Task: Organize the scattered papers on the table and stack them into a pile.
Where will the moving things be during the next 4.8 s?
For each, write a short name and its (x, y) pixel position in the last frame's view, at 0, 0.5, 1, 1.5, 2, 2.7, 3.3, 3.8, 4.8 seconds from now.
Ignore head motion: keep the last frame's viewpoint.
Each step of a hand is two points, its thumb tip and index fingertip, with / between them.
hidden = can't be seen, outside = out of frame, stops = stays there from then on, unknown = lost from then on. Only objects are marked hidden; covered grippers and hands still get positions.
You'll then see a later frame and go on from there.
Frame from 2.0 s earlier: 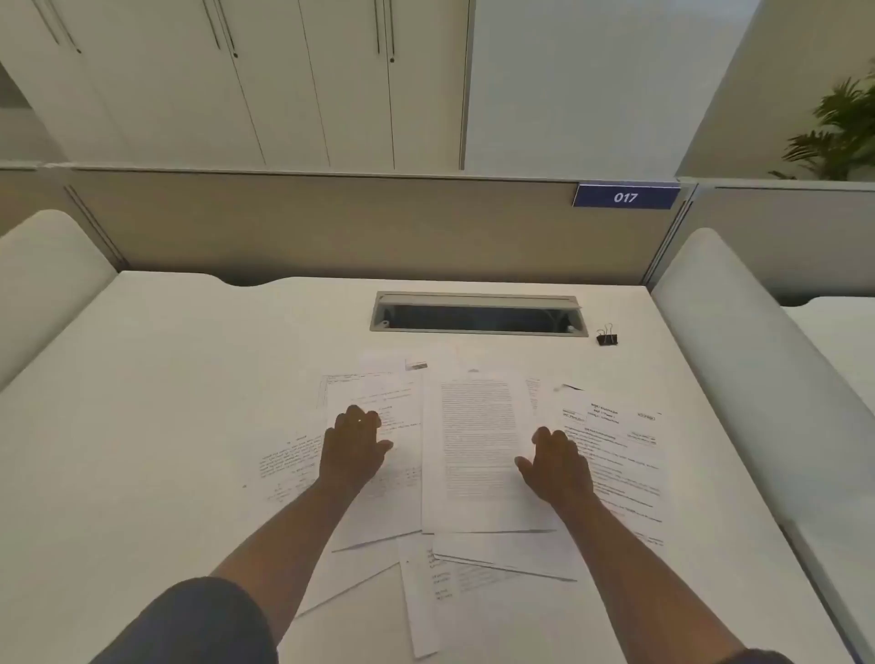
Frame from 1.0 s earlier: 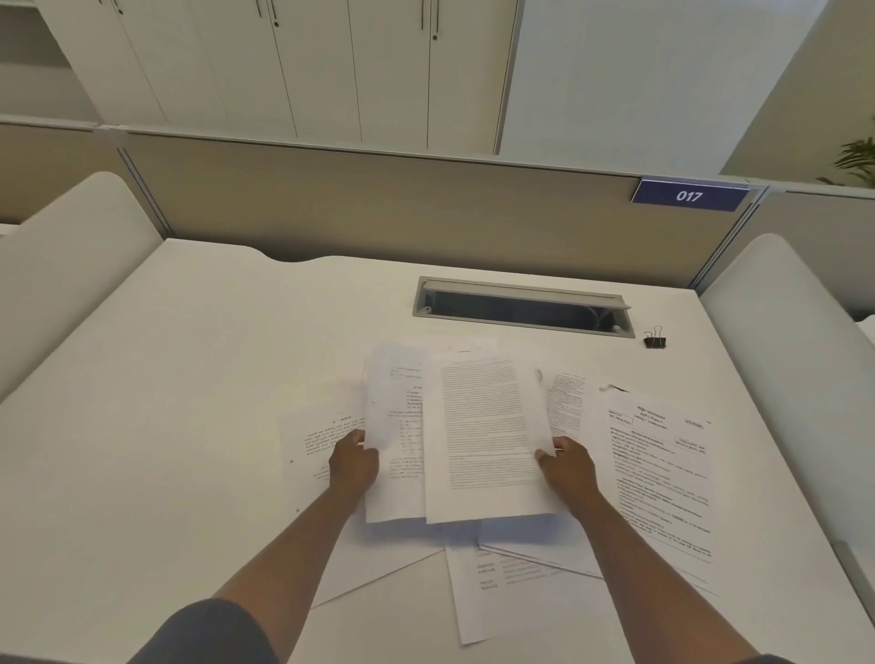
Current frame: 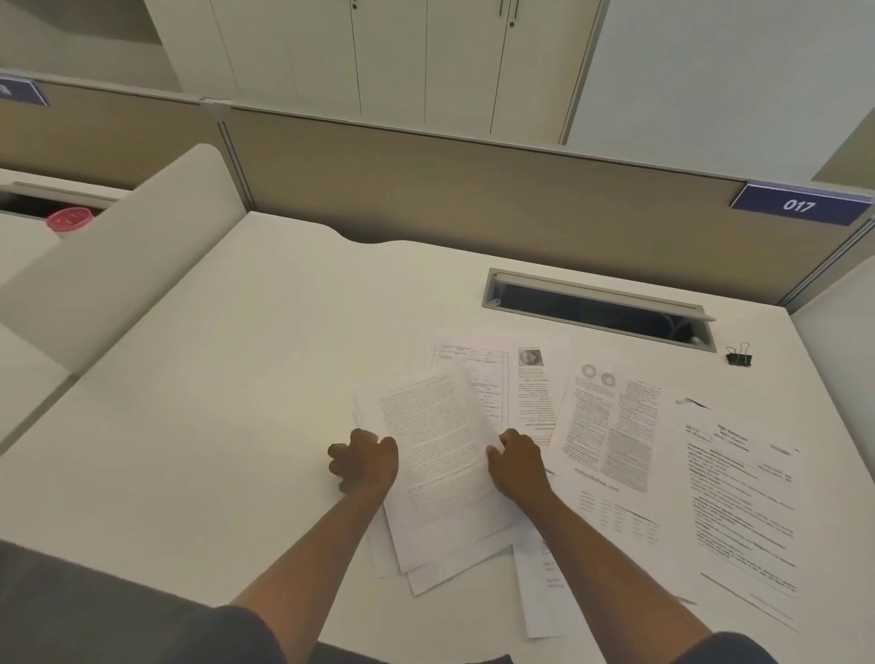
stack of printed papers: (440, 465) (438, 450) (510, 423) (517, 423) (531, 427) (555, 450) (533, 450) (529, 451) (552, 462)
sheet with two circle diagrams: (608, 424) (608, 424) (608, 424) (617, 430) (628, 425) hidden hidden hidden hidden
sheet with number tables: (618, 520) (618, 520) (618, 520) (618, 520) (618, 520) (618, 520) (637, 487) (628, 484) hidden
left hand: (380, 448)/(375, 448) (395, 440)/(389, 430) (467, 415)/(467, 392) (485, 411)/(479, 393) (493, 405)/(491, 396) (520, 438)/(510, 413) (497, 439)/(489, 415) (494, 442)/(487, 417) (520, 437)/(515, 415)
right hand: (492, 446)/(500, 445) (487, 445)/(499, 428) (579, 449)/(574, 439) (628, 468)/(678, 467) (676, 467)/(673, 450) (658, 480)/(646, 472) (703, 506)/(690, 497) (657, 510)/(670, 506) (647, 486)/(632, 480)

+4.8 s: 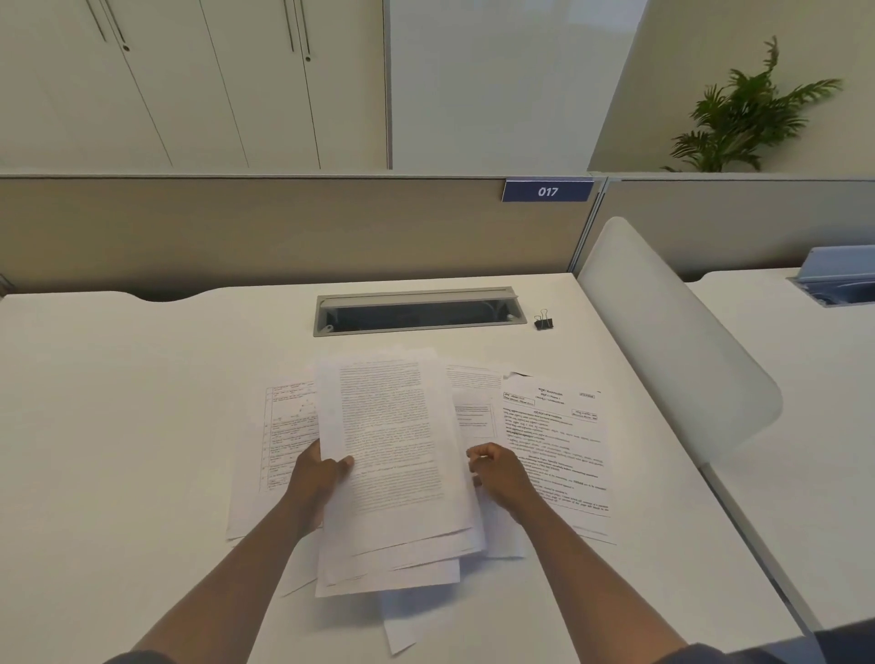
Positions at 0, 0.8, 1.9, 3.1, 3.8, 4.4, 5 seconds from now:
stack of printed papers: (394, 468) (335, 478) (393, 427) (417, 395) (417, 389) stops
sheet with small text box: (476, 411) (457, 442) (393, 423) hidden hidden hidden hidden
left hand: (352, 456)/(347, 436) (286, 482)/(280, 456) (347, 415)/(346, 398) (401, 402)/(381, 378) (363, 354)/(353, 319) (353, 350)/(330, 328) (364, 405)/(366, 402)
right hand: (476, 460)/(465, 459) (515, 426)/(510, 422) (446, 411)/(447, 404) (465, 398)/(471, 383) (470, 384)/(472, 371) (467, 385)/(468, 374) (465, 411)/(466, 405)

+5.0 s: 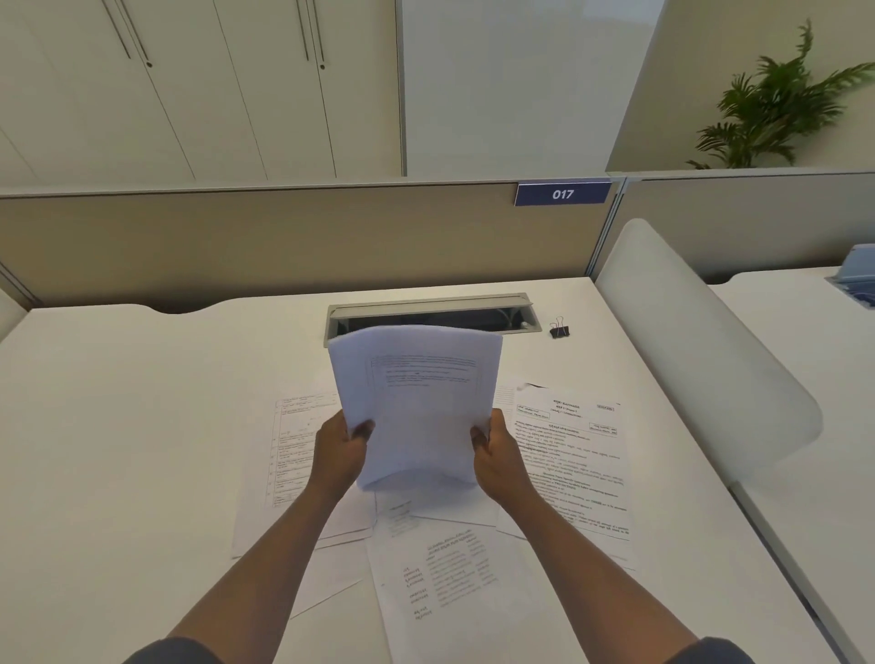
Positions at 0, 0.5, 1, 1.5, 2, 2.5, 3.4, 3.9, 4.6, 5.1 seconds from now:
stack of printed papers: (418, 404) (433, 428) (426, 457) (405, 470) (421, 485) (406, 483) (354, 484) (355, 489) (374, 491) (343, 486)
stapled exam paper: (571, 465) (565, 463) (569, 468) (545, 416) (434, 476) (405, 484) hidden hidden hidden hidden
dense paragraph sheet: hidden hidden (490, 420) (490, 420) (490, 420) (490, 420) (498, 445) (506, 413) (372, 492) hidden
left hand: (370, 423)/(372, 420) (388, 443)/(389, 422) (380, 461)/(376, 437) (352, 478)/(351, 451) (372, 478)/(385, 466) (361, 467)/(360, 455) (308, 483)/(309, 464) (307, 487)/(308, 468) (318, 462)/(318, 454) (294, 482)/(290, 461)
right hand: (474, 429)/(475, 422) (561, 456)/(584, 449) (592, 488)/(632, 483) (600, 434)/(597, 436) (489, 459)/(492, 453) (454, 489)/(463, 455) (534, 463)/(544, 470) (554, 448)/(555, 435) (430, 492)/(445, 458) (456, 518)/(503, 501)

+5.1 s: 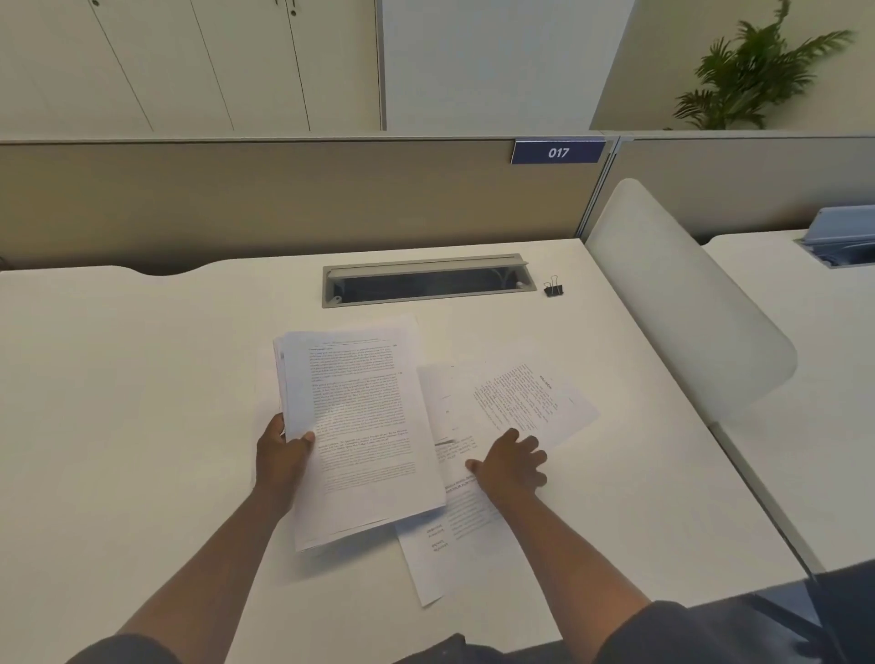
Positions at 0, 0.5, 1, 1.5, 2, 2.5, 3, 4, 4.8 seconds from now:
stack of printed papers: (358, 435) (349, 432) (363, 428) (368, 431) (409, 430) (385, 434) (382, 431) (405, 427) (382, 415)
sheet with printed lists: (465, 513) (464, 503) (512, 405) (444, 395) (420, 429) hidden hidden hidden hidden
handwritten sheet with title: (522, 400) (522, 400) (522, 400) (522, 400) (522, 400) (534, 415) (531, 413) (434, 408) hidden
sheet with centered script text: hidden hidden hidden hidden hidden hidden (570, 384) (570, 384) (494, 402)
left hand: (312, 433)/(305, 414) (304, 425)/(300, 408) (316, 423)/(314, 401) (343, 414)/(344, 394) (359, 420)/(347, 403) (337, 424)/(324, 407) (334, 431)/(321, 412) (342, 411)/(347, 401) (338, 407)/(327, 390)
right hand: (468, 461)/(510, 444) (501, 458)/(512, 445) (586, 397)/(582, 384) (511, 394)/(505, 395) (497, 412)/(500, 409) (532, 436)/(567, 414) (537, 437)/(564, 425) (471, 388)/(478, 381) (505, 430)/(542, 413)

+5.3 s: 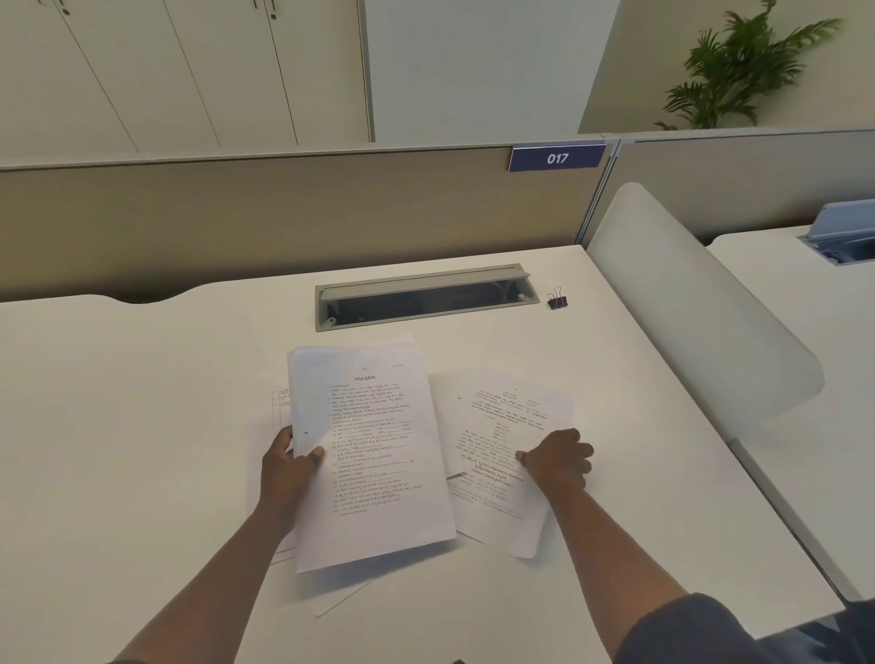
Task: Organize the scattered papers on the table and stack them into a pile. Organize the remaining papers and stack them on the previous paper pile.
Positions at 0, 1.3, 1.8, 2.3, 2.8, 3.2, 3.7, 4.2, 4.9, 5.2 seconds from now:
stack of printed papers: (369, 455) (460, 468) (513, 388) (558, 405) (550, 408) (519, 379) (544, 401) (506, 425) stops
sheet with centered script text: (503, 459) (572, 543) hidden hidden hidden hidden hidden hidden hidden hidden
printed question form sheets: (304, 449) (304, 449) (304, 449) (304, 449) (304, 449) (304, 449) (304, 449) (322, 449) (294, 457) (271, 455)
sheet with three round photos: hidden hidden hidden hidden hidden (416, 407) (416, 407) (416, 407) (381, 419) (363, 420)
left hand: (323, 448)/(311, 429) (370, 426)/(383, 427) (438, 396)/(431, 381) (457, 372)/(432, 325) (446, 386)/(428, 363) (433, 440)/(440, 425) (476, 440)/(470, 434) (324, 458)/(312, 452) (263, 495)/(240, 505) (233, 490)/(223, 490)
right hand: (515, 457)/(568, 448) (495, 405)/(503, 401) (544, 375)/(545, 369) (572, 352)/(595, 311) (568, 366)/(573, 341) (551, 419)/(547, 411) (582, 421)/(581, 405) (568, 425)/(574, 417) (402, 461)/(434, 427) (406, 446)/(430, 427)

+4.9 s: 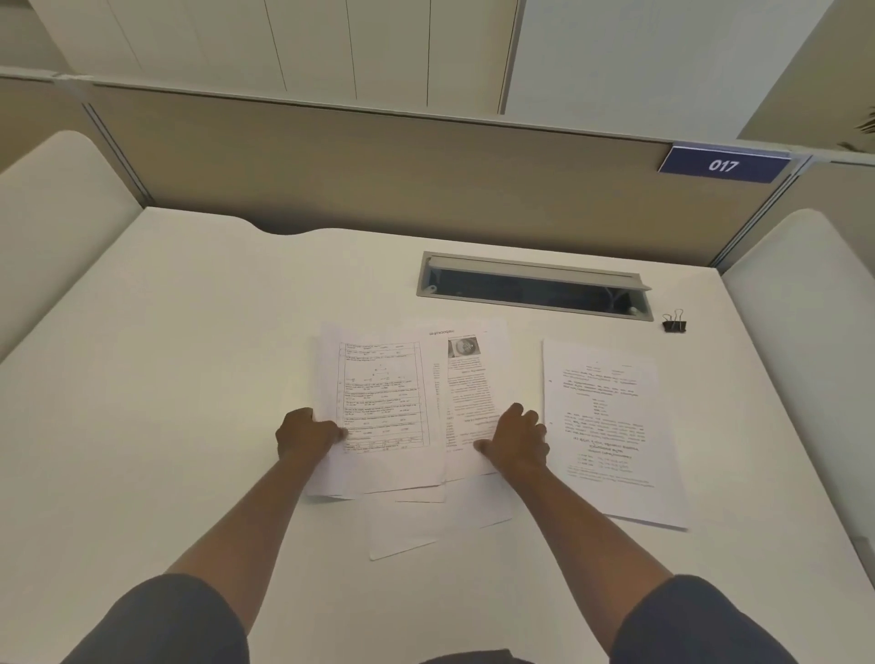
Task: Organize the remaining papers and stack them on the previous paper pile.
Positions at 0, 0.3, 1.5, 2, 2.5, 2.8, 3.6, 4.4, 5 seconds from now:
printed question form sheets: (380, 408) (363, 401) (347, 379) (393, 407) (394, 408) (396, 408) (407, 428) (366, 412) (373, 448)
sheet with three round photos: (472, 397) (454, 393) (496, 357) (458, 408) (477, 429) (448, 436) (411, 429) (364, 411) hidden
hole-punched handwritten sheet: hidden hidden (427, 399) (427, 399) (427, 399) (427, 399) (427, 399) (485, 358) (431, 417)
left hand: (345, 433)/(324, 435) (322, 420)/(313, 418) (309, 406)/(309, 396) (358, 403)/(364, 395) (363, 403)/(382, 399) (395, 395)/(406, 397) (361, 425)/(371, 406) (305, 436)/(319, 411) (355, 454)/(367, 431)
right hand: (475, 442)/(514, 419) (482, 429)/(510, 418) (547, 409)/(548, 396) (526, 351)/(520, 357) (516, 325)/(503, 325) (472, 339)/(466, 336) (494, 373)/(508, 355) (543, 392)/(543, 388) (499, 428)/(504, 422)

